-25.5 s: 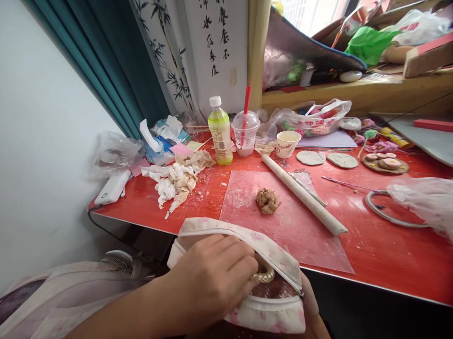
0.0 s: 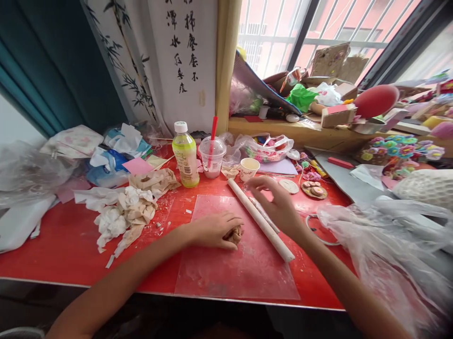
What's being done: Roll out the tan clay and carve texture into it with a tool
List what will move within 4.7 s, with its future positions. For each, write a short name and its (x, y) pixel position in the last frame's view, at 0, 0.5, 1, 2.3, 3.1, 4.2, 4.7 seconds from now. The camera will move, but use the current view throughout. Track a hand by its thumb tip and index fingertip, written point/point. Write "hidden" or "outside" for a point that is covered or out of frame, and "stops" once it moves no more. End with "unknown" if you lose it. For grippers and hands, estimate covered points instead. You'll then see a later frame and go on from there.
pale rolling pin: (260, 218) (259, 218) (256, 200) (242, 224) (239, 225) (244, 233) (240, 223)
left hand: (236, 250)/(247, 224) (238, 239)/(244, 227) (229, 226)/(239, 210) (223, 208)/(222, 191) (225, 212)/(223, 195) (221, 213)/(221, 198) (221, 206)/(218, 191)
right hand: (250, 192)/(244, 189) (243, 206)/(242, 196) (253, 198)/(252, 197) (239, 207)/(245, 185) (239, 210)/(243, 187) (248, 224)/(249, 199) (246, 211)/(253, 186)

